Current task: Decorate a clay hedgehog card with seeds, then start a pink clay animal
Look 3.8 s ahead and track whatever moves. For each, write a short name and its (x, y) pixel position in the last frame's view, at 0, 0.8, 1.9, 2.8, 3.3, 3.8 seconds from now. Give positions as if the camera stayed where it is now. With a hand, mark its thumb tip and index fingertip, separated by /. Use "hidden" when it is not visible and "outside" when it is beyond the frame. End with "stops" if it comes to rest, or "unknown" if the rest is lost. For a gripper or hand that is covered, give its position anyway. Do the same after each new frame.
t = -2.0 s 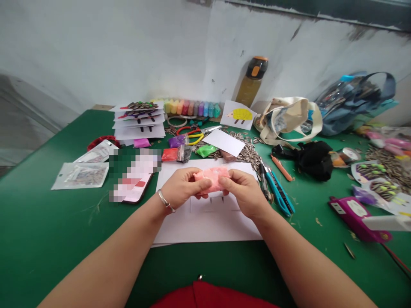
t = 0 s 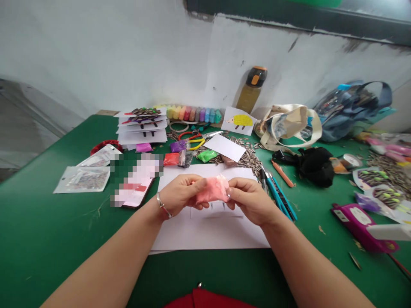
left hand: (211, 179)/(207, 194) (214, 185)/(209, 191) (214, 193)/(205, 200) (215, 189)/(213, 195) (217, 192)/(215, 196) (221, 191)/(221, 197)
right hand: (226, 191)/(227, 196) (225, 193)/(227, 198) (225, 192)/(220, 189) (216, 200)/(214, 185) (215, 199)/(215, 184) (220, 195)/(220, 191)

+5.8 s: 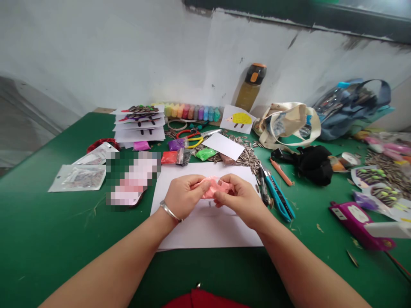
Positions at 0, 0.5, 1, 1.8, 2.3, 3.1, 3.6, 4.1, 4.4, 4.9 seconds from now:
pink clay packet: (209, 188) (207, 183) (215, 195) (189, 165) (186, 168) (180, 172) stops
piece of pink clay: hidden (244, 175) (238, 176) (230, 179) hidden hidden hidden hidden hidden (210, 195)
left hand: (211, 182)/(210, 191) (209, 176)/(206, 191) (219, 186)/(214, 197) (192, 158)/(193, 158) (198, 168)/(192, 155) (190, 168)/(230, 169) (189, 167)/(220, 165) (191, 170)/(218, 164) (193, 168)/(223, 166) (214, 182)/(214, 193)
right hand: (216, 193)/(218, 189) (231, 177)/(235, 174) (224, 182)/(223, 185) (233, 178)/(231, 169) (232, 172)/(226, 177) (196, 199)/(213, 160) (177, 225)/(186, 175) (181, 222)/(187, 174) (182, 224)/(183, 179) (217, 180)/(212, 169)

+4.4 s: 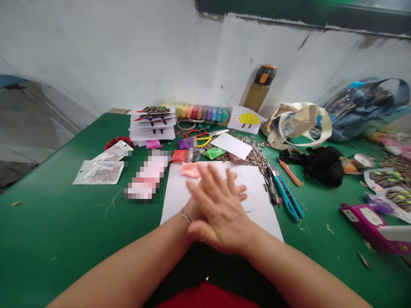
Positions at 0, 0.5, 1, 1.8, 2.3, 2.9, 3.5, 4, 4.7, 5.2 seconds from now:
piece of pink clay: hidden (221, 191) hidden hidden (217, 182) (219, 181) (220, 179) (219, 183) (222, 183) (219, 183)
left hand: (206, 165)/(234, 164) (225, 179)/(226, 188) (218, 173)/(219, 172) (218, 168)/(217, 178) (221, 168)/(223, 185) (227, 181)/(223, 183) (227, 181)/(223, 178) (228, 183)/(222, 187) stops
right hand: (196, 216)/(198, 174) (227, 177)/(222, 166) (226, 181)/(223, 168) (226, 182)/(223, 171) (220, 183)/(220, 184) (220, 183)/(220, 188) (225, 179)/(222, 184) (222, 182)/(221, 187) (227, 177)/(226, 185) (223, 181)/(223, 187)

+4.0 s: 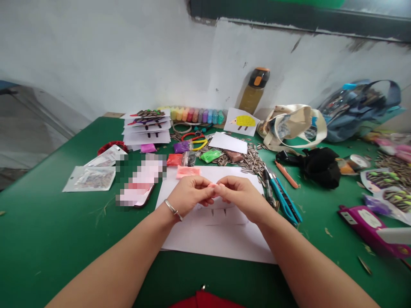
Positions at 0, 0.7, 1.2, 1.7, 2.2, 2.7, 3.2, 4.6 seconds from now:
left hand: (223, 188)/(217, 192) (220, 188)/(217, 193) (222, 189)/(216, 193) (220, 183)/(216, 193) (220, 186)/(217, 193) (216, 175)/(216, 183) (222, 189)/(218, 196) (218, 182)/(213, 190)
right hand: (216, 187)/(216, 192) (222, 182)/(221, 190) (217, 186)/(218, 191) (216, 191)/(221, 198) (215, 193)/(212, 187) (222, 183)/(224, 189) (224, 179)/(223, 190) (221, 184)/(223, 191)

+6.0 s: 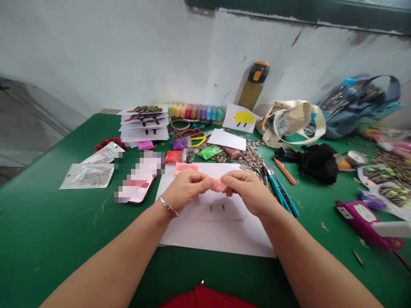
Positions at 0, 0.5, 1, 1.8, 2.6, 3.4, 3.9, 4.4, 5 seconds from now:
piece of pink clay: (218, 185) (216, 185) (217, 192) (217, 194) (217, 199) (209, 186) (208, 183) (208, 178) (208, 179)
left hand: (217, 180)/(219, 186) (217, 177)/(217, 190) (222, 186)/(218, 196) (221, 185)/(216, 199) (221, 192)/(220, 200) (214, 177)/(212, 185) (212, 173)/(207, 185) (209, 169)/(207, 183) (209, 170)/(202, 185)
right hand: (223, 180)/(221, 189) (221, 176)/(222, 191) (219, 184)/(224, 190) (219, 185)/(218, 187) (215, 189)/(217, 189) (214, 182)/(216, 193) (212, 185)/(214, 195) (211, 184)/(213, 194) (217, 179)/(215, 191)

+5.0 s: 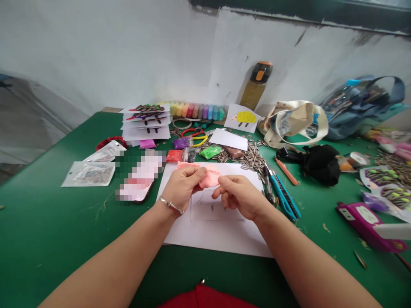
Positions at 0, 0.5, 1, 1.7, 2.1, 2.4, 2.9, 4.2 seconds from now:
piece of pink clay: (209, 178) (213, 180) (218, 187) (219, 182) (222, 183) (221, 185) (222, 186) (215, 200)
left hand: (211, 169)/(204, 185) (216, 175)/(213, 184) (221, 181)/(218, 178) (221, 190)/(218, 173) (223, 190)/(220, 174) (218, 182)/(216, 186) (219, 179)/(218, 177) (205, 178)/(199, 189)
right hand: (218, 178)/(217, 191) (224, 174)/(223, 188) (222, 177)/(223, 180) (225, 175)/(222, 180) (223, 177)/(221, 185) (222, 177)/(220, 184) (223, 176)/(221, 181) (216, 191)/(216, 197)

